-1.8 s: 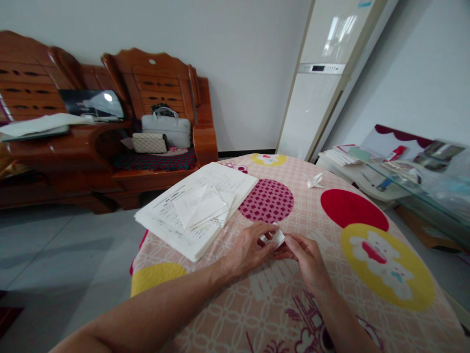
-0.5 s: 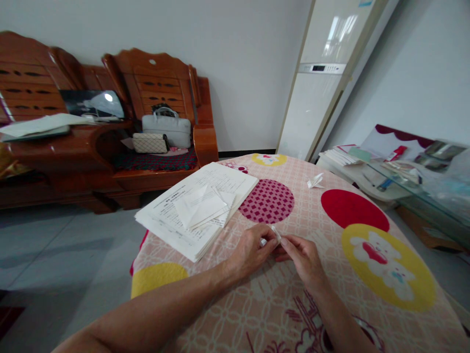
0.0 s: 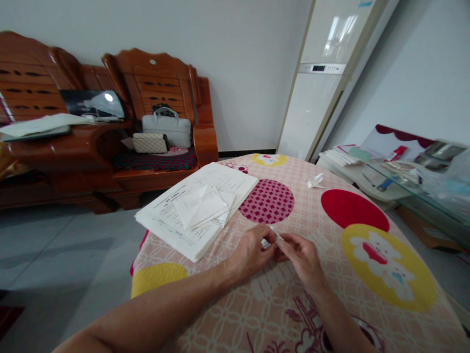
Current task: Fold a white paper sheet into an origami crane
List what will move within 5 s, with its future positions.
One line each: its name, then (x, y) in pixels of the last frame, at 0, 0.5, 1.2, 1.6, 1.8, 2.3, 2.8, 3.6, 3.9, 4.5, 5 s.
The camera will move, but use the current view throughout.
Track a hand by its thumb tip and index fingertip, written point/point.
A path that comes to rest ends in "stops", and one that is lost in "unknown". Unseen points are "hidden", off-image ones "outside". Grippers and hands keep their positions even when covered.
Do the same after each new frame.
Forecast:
small folded white origami paper: (274, 236) (277, 241) (274, 246) (277, 246) (276, 247) (281, 246) (283, 248) (285, 253) stops
left hand: (278, 244)/(276, 246) (272, 244)/(272, 245) (266, 239)/(269, 234) (272, 243)/(275, 239) (277, 245)/(275, 241) (277, 243)/(274, 241) (278, 242)/(274, 241) (283, 250)/(278, 244) (284, 268)/(283, 249) (284, 269)/(282, 251) (282, 252)/(279, 251)
right hand: (280, 241)/(275, 238) (282, 243)/(279, 236) (278, 247)/(273, 243) (277, 249)/(273, 241) (277, 249)/(274, 242) (280, 247)/(277, 240) (280, 249)/(277, 251) (279, 265)/(277, 261) (283, 260)/(280, 260) (283, 266)/(280, 260) (281, 253)/(278, 256)

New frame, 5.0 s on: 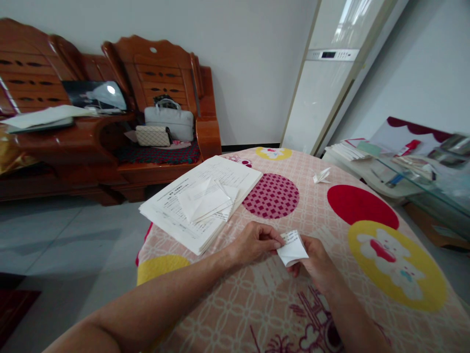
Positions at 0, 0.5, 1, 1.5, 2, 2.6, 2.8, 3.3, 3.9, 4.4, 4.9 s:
small folded white origami paper: (292, 248) (288, 245) (284, 249) (283, 251) (283, 250) (280, 251) (281, 252) stops
left hand: (286, 248)/(284, 247) (285, 243)/(285, 236) (284, 236)/(280, 243) (282, 238)/(277, 245) (281, 232)/(278, 232) (268, 243)/(277, 225) (270, 244)/(278, 228) (269, 243)/(278, 232) (272, 245)/(279, 231) (271, 249)/(282, 258) (272, 259)/(279, 260)
right hand: (285, 248)/(282, 251) (289, 246)/(282, 237) (284, 242)/(281, 234) (284, 243)/(279, 237) (282, 241)/(278, 239) (286, 250)/(282, 247) (289, 253)/(286, 251) (294, 255)/(294, 253) (293, 254)/(290, 248) (295, 255)/(291, 250) (299, 253)/(295, 261)

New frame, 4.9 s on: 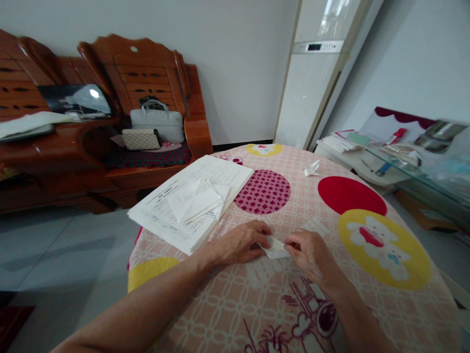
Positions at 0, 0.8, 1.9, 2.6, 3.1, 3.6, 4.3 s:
small folded white origami paper: (275, 248) (272, 248) (269, 246) (268, 242) (276, 247) (277, 247) (272, 245)
left hand: (264, 253)/(272, 254) (267, 248)/(266, 251) (256, 237)/(256, 239) (263, 271)/(275, 260) (265, 269)/(276, 258) stops
right hand: (290, 246)/(287, 254) (279, 253)/(279, 259) (280, 250)/(282, 257) (279, 251)/(283, 258) (293, 251)/(292, 254) (290, 249)/(292, 254) (282, 244)/(281, 254)

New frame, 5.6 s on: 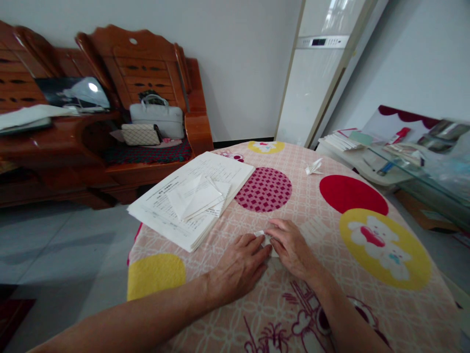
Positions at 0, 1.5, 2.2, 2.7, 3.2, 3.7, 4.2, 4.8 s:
small folded white origami paper: (267, 242) (267, 243) (267, 245) (268, 244) (276, 248) (281, 250) stops
left hand: (265, 266)/(274, 249) (265, 265)/(269, 253) (258, 250)/(267, 243) (258, 243)/(260, 242) (272, 246)/(278, 243) (272, 247)/(282, 250) stops
right hand: (274, 238)/(263, 232) (270, 245)/(262, 233) (275, 249)/(261, 232) (282, 252)/(269, 234) (288, 254)/(276, 247) (303, 251)/(293, 250) (295, 253)/(291, 257) (299, 252)/(298, 254)

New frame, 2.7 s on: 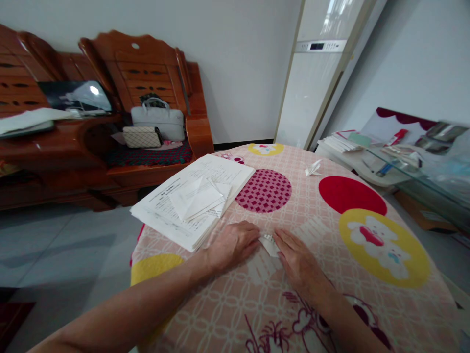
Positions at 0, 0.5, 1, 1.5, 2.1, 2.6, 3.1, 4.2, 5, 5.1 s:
small folded white origami paper: (269, 244) (277, 249) (282, 250) (282, 250) (283, 251) (277, 250) (277, 249) (272, 246) (269, 243) (269, 242)
left hand: (260, 243)/(261, 242) (274, 247)/(279, 244) (273, 248)/(283, 250) (272, 249)/(284, 251) (272, 250)/(284, 252) (271, 247)/(283, 251) (272, 250)/(277, 258) (265, 245)/(275, 243) (262, 240)/(269, 228) (262, 240)/(269, 228)
right hand: (283, 252)/(270, 235) (289, 254)/(277, 247) (304, 251)/(294, 250) (296, 253)/(292, 257) (300, 252)/(299, 254) (288, 256)/(287, 257) (287, 255)/(287, 257) (278, 245)/(274, 244) (271, 245)/(270, 241) (270, 246)/(270, 241)

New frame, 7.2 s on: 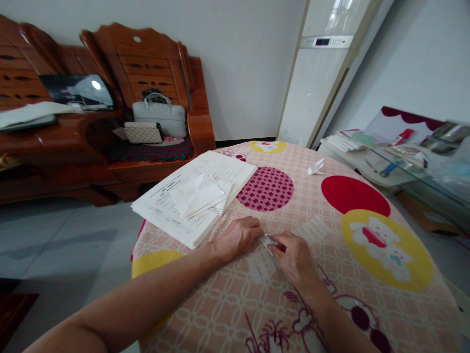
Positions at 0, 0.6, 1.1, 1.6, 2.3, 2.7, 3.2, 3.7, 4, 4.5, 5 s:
small folded white origami paper: (268, 241) (270, 241) (274, 245) (274, 245) (274, 245) (273, 245) (273, 245) (275, 246) (276, 248) stops
left hand: (259, 237)/(260, 241) (257, 244)/(260, 243) (257, 247)/(264, 243) (258, 246)/(262, 243) (258, 247)/(264, 242) (262, 237)/(265, 239) (265, 232)/(262, 238) (263, 234)/(261, 240) (263, 233)/(264, 239) (259, 233)/(262, 238) (255, 229)/(255, 232)
right hand: (271, 245)/(267, 245) (272, 245)/(268, 252) (283, 232)/(280, 236) (272, 232)/(277, 236) (276, 233)/(277, 235) (276, 240)/(276, 236) (275, 238)/(276, 235) (277, 236)/(275, 234) (276, 237)/(276, 238) (276, 240)/(278, 243) (278, 240)/(280, 243)

